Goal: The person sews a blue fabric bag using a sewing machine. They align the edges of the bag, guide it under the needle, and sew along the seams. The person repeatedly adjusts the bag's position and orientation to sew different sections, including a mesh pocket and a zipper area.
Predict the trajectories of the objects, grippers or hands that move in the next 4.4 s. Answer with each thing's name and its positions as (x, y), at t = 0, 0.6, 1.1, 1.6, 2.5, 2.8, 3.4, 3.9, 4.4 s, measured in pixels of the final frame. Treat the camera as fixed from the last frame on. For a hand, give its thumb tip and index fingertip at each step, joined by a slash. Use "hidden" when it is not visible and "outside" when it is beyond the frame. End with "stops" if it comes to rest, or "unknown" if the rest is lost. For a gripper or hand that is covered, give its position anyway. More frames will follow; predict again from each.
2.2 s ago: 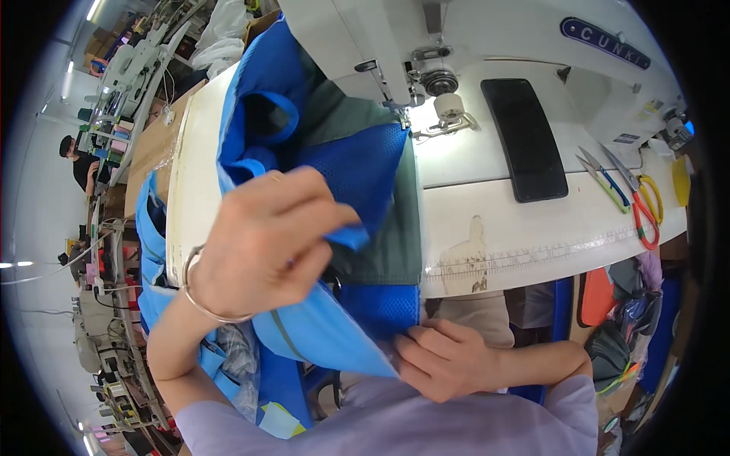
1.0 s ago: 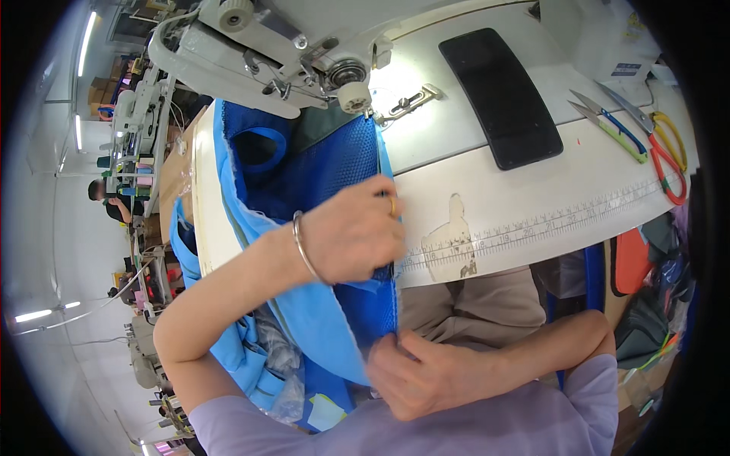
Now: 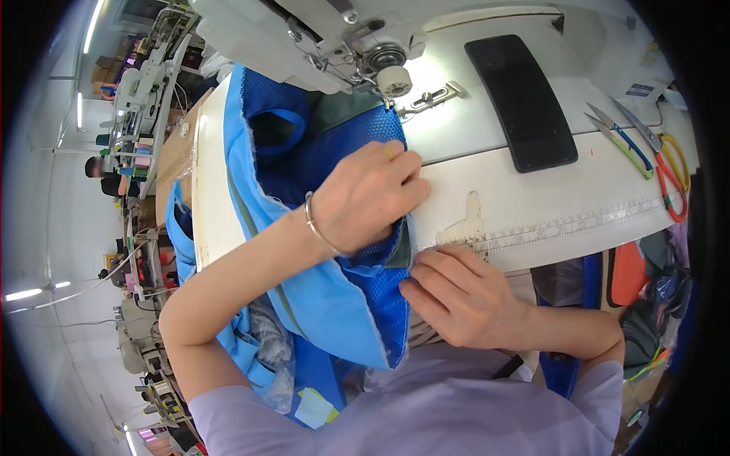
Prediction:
blue fabric bag with mesh pocket: (299, 199) (312, 191) (315, 195) (315, 182) (289, 138) (287, 150) (288, 156) (299, 157) (300, 140)
left hand: (385, 198)/(408, 186) (350, 263)/(381, 228) (383, 260)/(407, 223) (394, 241)/(413, 208) (355, 165)/(385, 133) (352, 172)/(377, 143) (365, 187)/(383, 164) (375, 192)/(395, 165) (378, 175)/(398, 153)
right hand: (425, 305)/(418, 282) (422, 297)/(412, 269) (425, 292)/(417, 272) (442, 279)/(424, 255) (430, 229)/(413, 200) (425, 260)/(414, 238) (418, 274)/(409, 250) (437, 263)/(419, 245) (439, 244)/(420, 225)

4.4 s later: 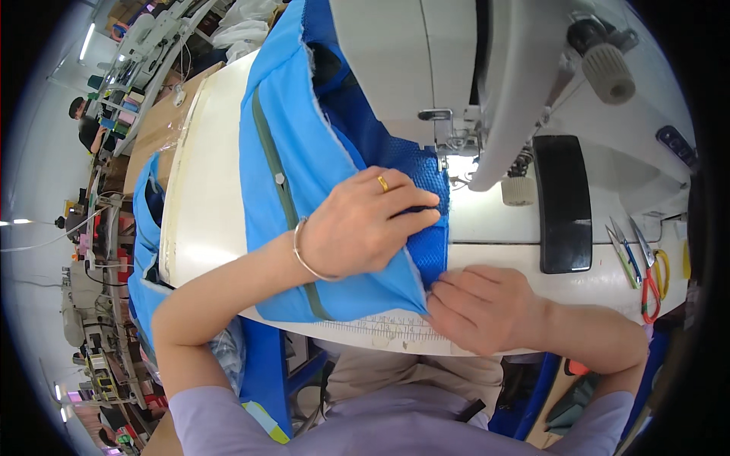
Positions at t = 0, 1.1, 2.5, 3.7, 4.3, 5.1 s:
blue fabric bag with mesh pocket: (325, 165) (316, 160) (314, 160) (310, 157) (313, 161) (323, 157)
left hand: (400, 229)/(431, 215) (406, 193)/(426, 174) (404, 177)/(419, 159) (402, 181)/(418, 168) (397, 199)/(430, 179) (405, 201)/(434, 190)
right hand: (446, 315)/(435, 295) (437, 287)/(433, 275) (436, 285)/(432, 273) (437, 285)/(433, 272) (437, 285)/(434, 274) (443, 283)/(443, 272)

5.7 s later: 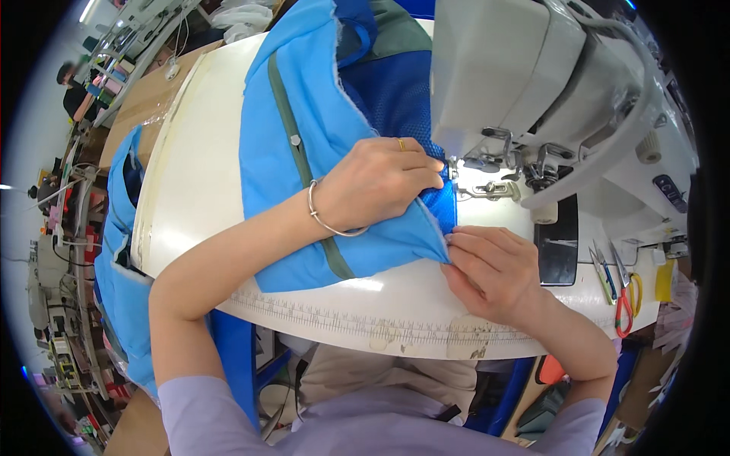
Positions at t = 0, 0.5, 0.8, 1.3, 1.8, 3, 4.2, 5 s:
blue fabric bag with mesh pocket: (331, 137) (334, 124) (339, 121) (339, 122) (339, 127) (249, 187) (145, 255) (199, 383)
left hand: (422, 180)/(436, 180) (408, 171)/(424, 172) (405, 174)/(424, 174) (411, 175)/(427, 174) (420, 183)/(434, 185) (291, 264)/(300, 272) unknown
right hand: (449, 266)/(451, 251) (444, 255)/(447, 240) (451, 250)/(459, 235) (526, 163)/(537, 165) (467, 243)/(466, 230) (462, 261)/(450, 249) (419, 310)/(457, 269) (398, 376)/(405, 304)

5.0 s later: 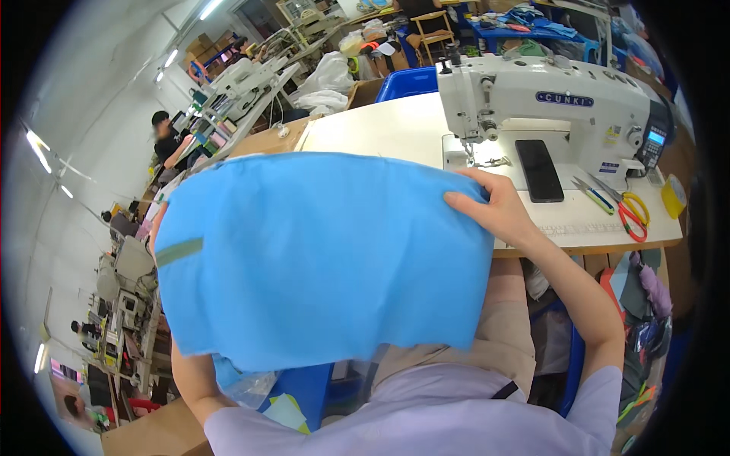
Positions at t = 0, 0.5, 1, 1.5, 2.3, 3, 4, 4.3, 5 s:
blue fabric bag with mesh pocket: (325, 256) (301, 277) (447, 226) (307, 280) (388, 232) (402, 205) (400, 201) (401, 214) (403, 213)
left hand: (154, 216)/(169, 199) (161, 168)/(221, 154) (390, 328)/(403, 299) (191, 165)/(208, 149) (440, 191)/(451, 168) (452, 165)/(452, 158) (420, 173)/(417, 166) (435, 196)/(437, 185) (441, 191)/(444, 182)
right hand: (447, 203)/(444, 183) (381, 327)/(377, 210) (486, 142)/(474, 106) (437, 258)/(421, 245) (459, 235)/(462, 219) (468, 213)/(464, 190) (467, 251)/(462, 241) (472, 252)/(471, 245) (474, 238)/(471, 229)

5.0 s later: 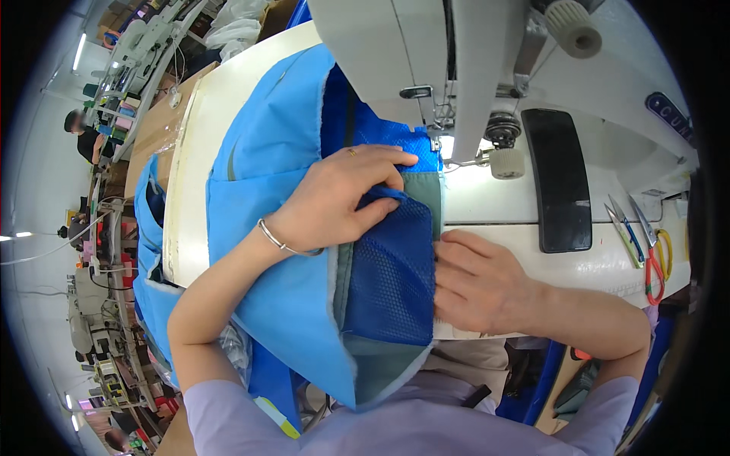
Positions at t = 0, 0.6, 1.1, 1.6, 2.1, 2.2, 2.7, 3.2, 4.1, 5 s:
blue fabric bag with mesh pocket: (319, 262) (322, 276) (322, 260) (326, 275) (307, 223) (306, 223) (309, 219) (324, 246) (328, 245) (330, 246)
left hand: (388, 203)/(392, 189) (405, 206)/(415, 195) (405, 224)/(437, 166) (425, 217)/(427, 183) (414, 221)/(427, 203) (416, 222)/(429, 204) (427, 226)/(428, 206) (378, 201)/(382, 187) (408, 177)/(398, 161) (410, 168)/(404, 161)
right hand: (441, 293)/(438, 282) (450, 257)/(447, 245) (433, 243)/(423, 250) (453, 232)/(443, 209) (450, 232)/(446, 202) (450, 234)/(446, 204) (450, 229)/(452, 213) (435, 289)/(431, 265) (435, 291)/(439, 278) (424, 252)/(420, 220)

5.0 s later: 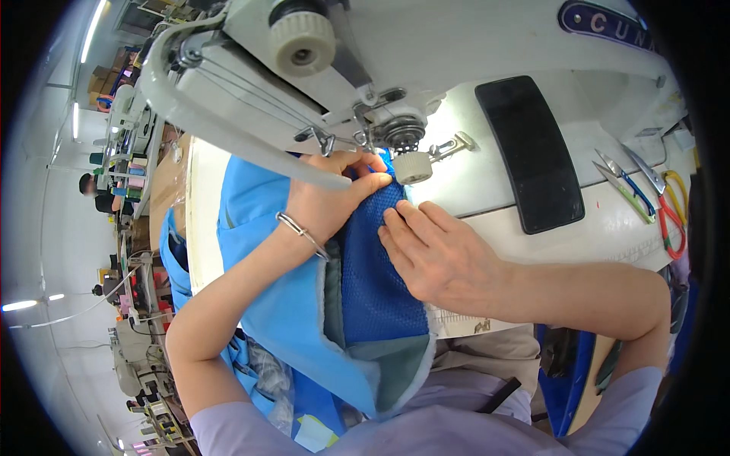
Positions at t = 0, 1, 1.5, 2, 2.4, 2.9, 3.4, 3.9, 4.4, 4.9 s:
blue fabric bag with mesh pocket: (319, 268) (315, 274) (315, 264) (316, 265) (317, 263) (319, 255) (313, 252) (311, 245) (309, 241) (302, 258)
left hand: (381, 180)/(374, 174) (370, 198)/(392, 179) (373, 181)/(384, 168) (376, 179)/(388, 167) (375, 182)/(387, 170) (373, 175)/(388, 158) (373, 174)/(385, 158) (371, 174)/(386, 158) (367, 164)/(382, 151) (375, 338)/(385, 312)
right hand: (410, 257)/(398, 228) (420, 258)/(401, 231) (426, 238)/(401, 211) (423, 249)/(398, 220) (425, 248)/(402, 221) (424, 238)/(402, 211) (425, 244)/(406, 218) (429, 257)/(408, 233) (417, 245)/(407, 225) (439, 299)/(435, 282)

